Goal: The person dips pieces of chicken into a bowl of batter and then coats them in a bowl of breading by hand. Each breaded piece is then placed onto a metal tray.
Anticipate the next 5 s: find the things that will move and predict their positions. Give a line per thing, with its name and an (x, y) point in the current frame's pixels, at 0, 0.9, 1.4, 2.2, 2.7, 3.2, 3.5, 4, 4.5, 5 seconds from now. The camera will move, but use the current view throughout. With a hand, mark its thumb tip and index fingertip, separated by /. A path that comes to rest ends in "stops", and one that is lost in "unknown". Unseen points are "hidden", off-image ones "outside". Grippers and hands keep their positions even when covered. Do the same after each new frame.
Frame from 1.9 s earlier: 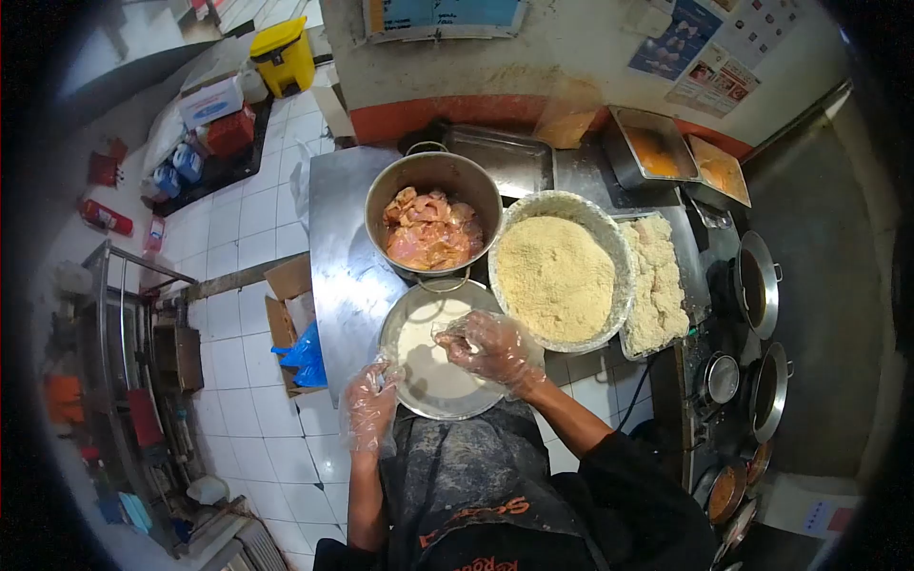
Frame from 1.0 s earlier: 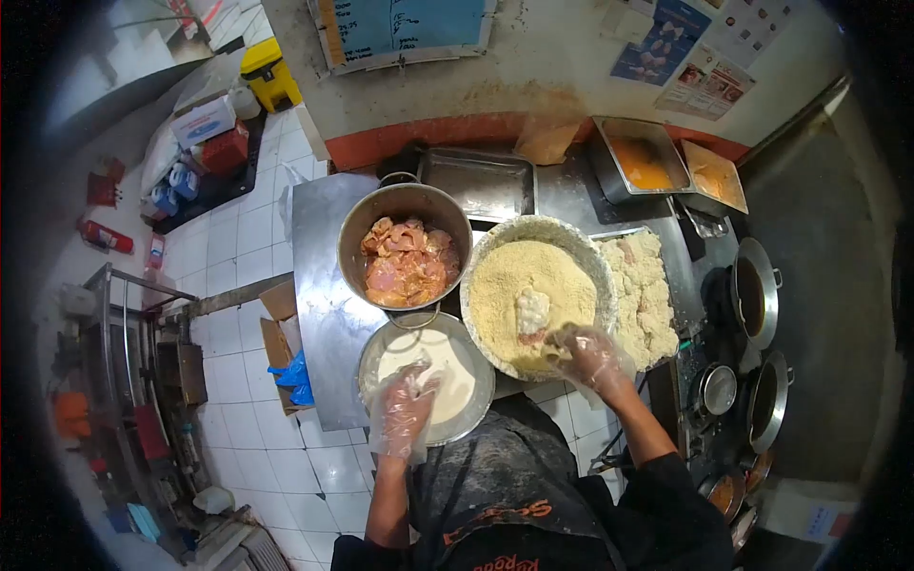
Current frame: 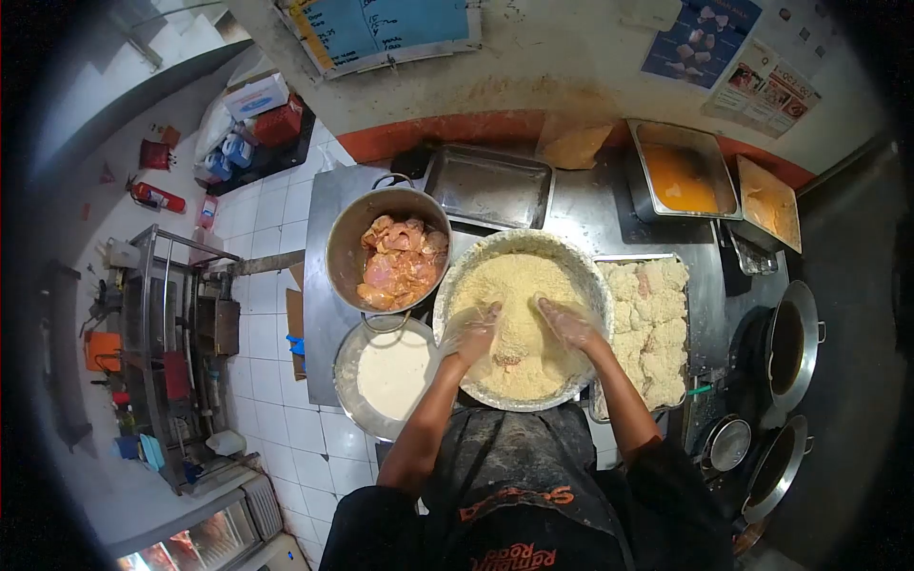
chicken piece: (514, 340) (495, 307) (484, 322) (527, 339) (506, 302) (520, 324) (513, 300) (488, 300) (501, 305) (514, 305)
left hand: (493, 315)/(491, 307) (460, 351)/(458, 323) (441, 349)/(439, 332) (517, 350)/(509, 327) (505, 357)/(488, 328) (507, 330)/(492, 309) (489, 333)/(467, 306) (474, 341)/(459, 321) (513, 301)/(488, 285) (511, 304)/(496, 277)
right hand: (544, 308)/(541, 301) (476, 284)/(482, 277) (462, 314)/(466, 300) (548, 348)/(528, 318) (550, 341)/(562, 311) (540, 298)/(545, 298) (506, 270)/(506, 265) (473, 273)/(470, 275) (588, 255)/(563, 253) (559, 307)/(548, 302)

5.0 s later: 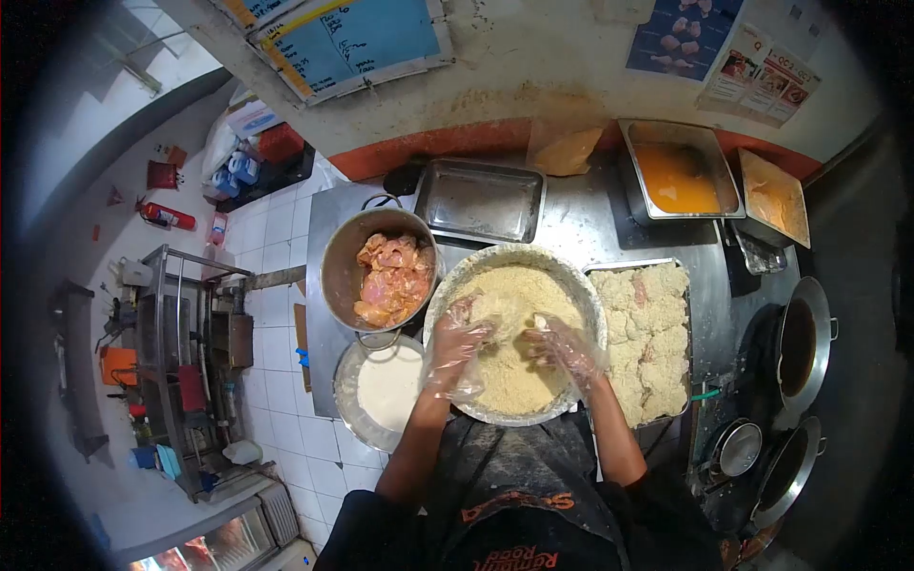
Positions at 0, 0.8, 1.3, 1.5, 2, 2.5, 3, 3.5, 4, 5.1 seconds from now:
chicken piece: (497, 323) (667, 344) (646, 357) (653, 351) hidden hidden hidden hidden hidden hidden
chicken piece: hidden hidden hidden hidden hidden (395, 251) (331, 359) (347, 383) (360, 390) (380, 391)
left hand: (494, 322)/(480, 295) (469, 353)/(466, 336) (480, 358)/(475, 342) (483, 363)/(474, 346) (444, 405)/(439, 375) (355, 430)/(348, 415) (329, 375)/(333, 355) (335, 384)/(335, 372) (343, 383)/(351, 370) (366, 390)/(366, 380)
right hand: (545, 322)/(537, 316) (675, 336)/(679, 316) (641, 350)/(647, 338) (668, 357)/(672, 344) (422, 267)/(416, 252) (389, 247)/(393, 246) (317, 358)/(334, 330) (344, 392)/(353, 369) (373, 403)/(369, 379) (392, 391)/(405, 383)

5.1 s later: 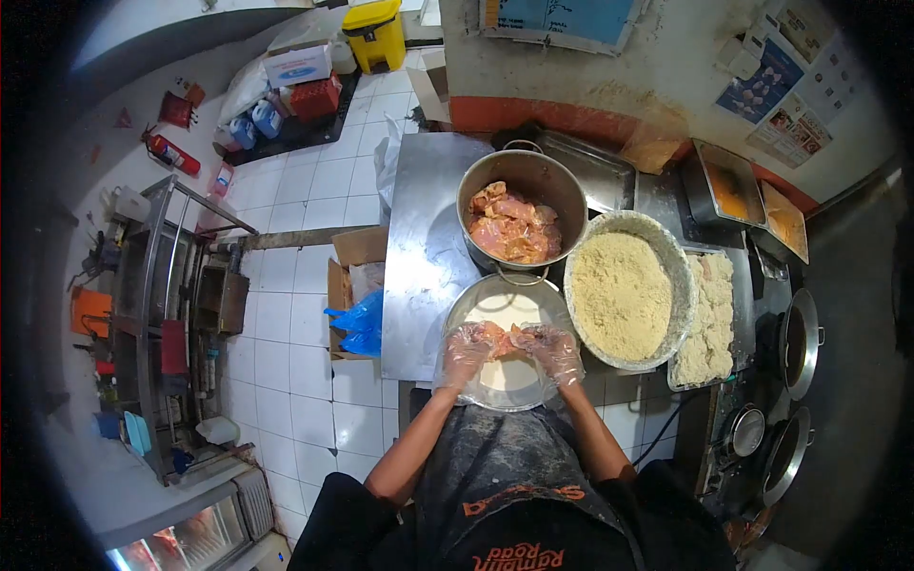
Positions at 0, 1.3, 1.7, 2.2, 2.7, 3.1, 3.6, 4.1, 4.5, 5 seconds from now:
chicken piece: (501, 340) (514, 342) (515, 334) (517, 335) (512, 337) (507, 345) (654, 295) (642, 299) (638, 295) (624, 297)
left hand: (486, 337)/(484, 328) (445, 333)/(434, 319) (451, 333)/(441, 321) (450, 335)/(438, 321) (446, 336)/(436, 322) (436, 342)/(423, 330) (509, 339)/(499, 328) (621, 302)/(598, 288) (625, 275)/(604, 272) (604, 287)/(602, 271)
right hand: (520, 337)/(527, 331) (523, 345)/(523, 331) (526, 339)/(526, 327) (522, 336)/(523, 323) (520, 345)/(521, 332) (515, 345)/(517, 334) (658, 304)/(657, 291) (665, 285)/(667, 275) (654, 265)/(647, 258) (662, 243)/(654, 249)

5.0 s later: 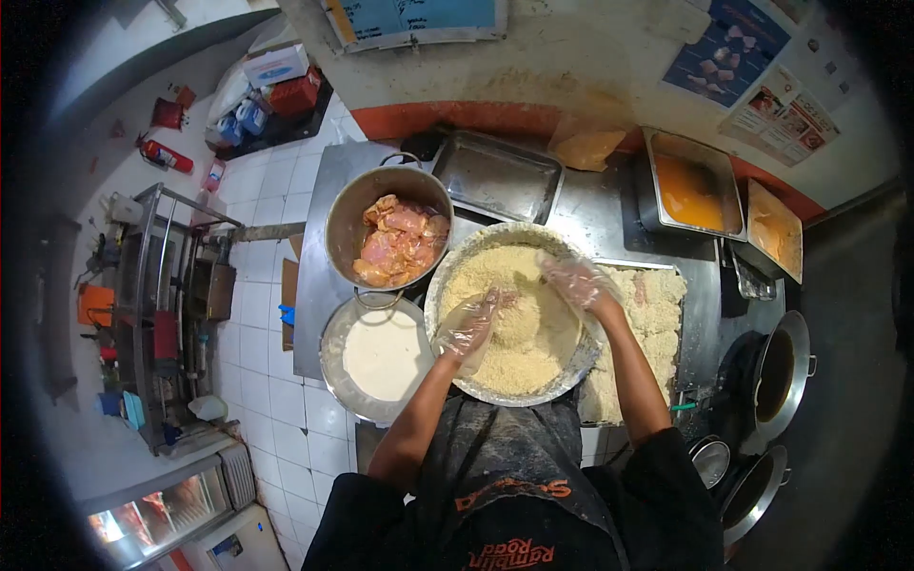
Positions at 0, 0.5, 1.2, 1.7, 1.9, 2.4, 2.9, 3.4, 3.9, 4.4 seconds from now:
chicken piece: (517, 320) (501, 304) (493, 325) (509, 332) (490, 306) (529, 311) (526, 322) (499, 292) (510, 303) (517, 308)
left hand: (494, 307)/(495, 288) (448, 301)/(466, 295) (495, 326)/(488, 312) (512, 317)/(516, 314) (505, 316)/(499, 303) (513, 345)/(484, 322) (519, 330)/(507, 309) (461, 326)/(456, 301) (530, 311)/(507, 288) (512, 313)/(510, 289)
right hand: (545, 266)/(549, 269) (489, 284)/(489, 275) (570, 255)/(554, 250) (592, 273)/(581, 268) (584, 280)/(576, 273) (542, 342)/(556, 344) (562, 309)/(562, 314) (485, 269)/(492, 261) (611, 280)/(596, 277) (577, 308)/(555, 304)

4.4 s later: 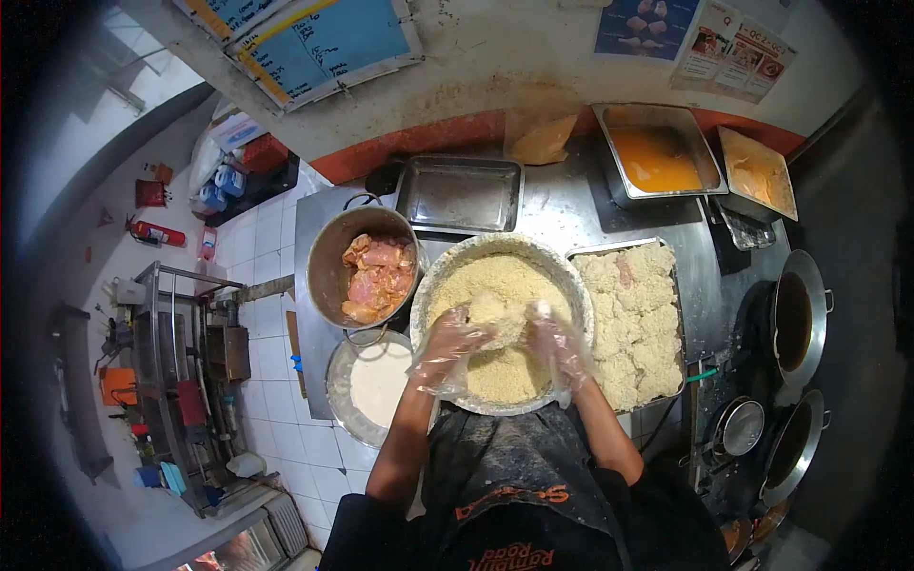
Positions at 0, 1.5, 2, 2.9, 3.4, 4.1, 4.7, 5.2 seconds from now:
chicken piece: (496, 318) (653, 370) (610, 371) hidden hidden hidden hidden hidden
left hand: (486, 326)/(482, 302) (483, 356)/(471, 341) (484, 360)/(471, 343) (443, 384)/(437, 366) (459, 374)/(455, 358) (453, 306)/(456, 305) (466, 306)/(469, 298) (475, 306)/(479, 304)
right hand: (557, 305)/(536, 306) (652, 367)/(655, 352) (601, 373)/(606, 356) (553, 331)/(557, 316) (558, 320)/(563, 314) (514, 315)/(509, 307) (490, 303)/(486, 298) (509, 321)/(504, 317)

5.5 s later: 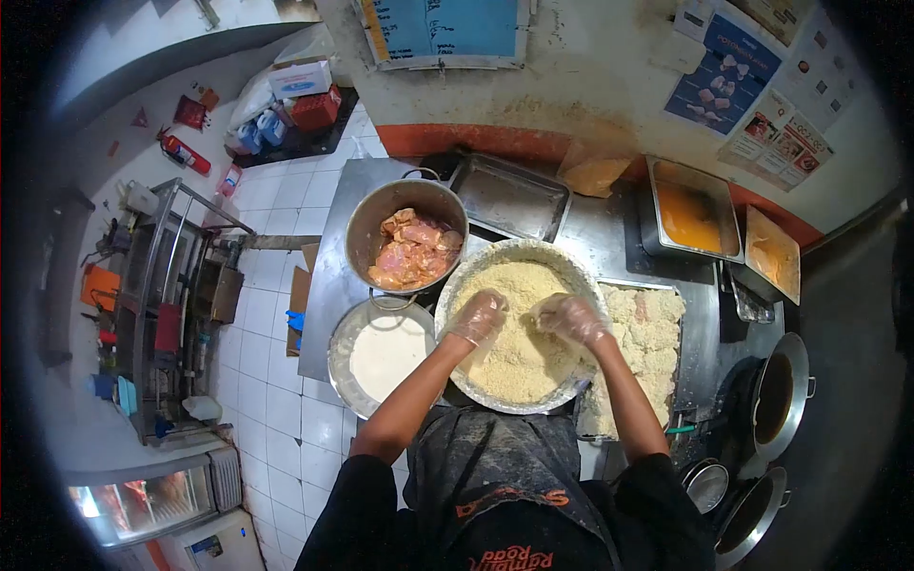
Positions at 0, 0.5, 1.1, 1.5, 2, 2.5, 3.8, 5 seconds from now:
chicken piece: hidden hidden hidden hidden hidden (424, 235) (376, 372) (378, 360)
left hand: (498, 310)/(502, 303) (469, 323)/(466, 310) (227, 318)/(228, 313) (234, 330)/(238, 320) (263, 368)/(266, 364) (268, 409)/(267, 403) (350, 366)/(354, 360) (367, 365)/(367, 347)
right hand: (546, 317)/(541, 308) (524, 299)/(514, 289) (262, 278)/(265, 282) (256, 272)/(267, 256) (404, 229)/(416, 217) (418, 219)/(423, 217) (399, 366)/(409, 360) (390, 359)/(404, 349)

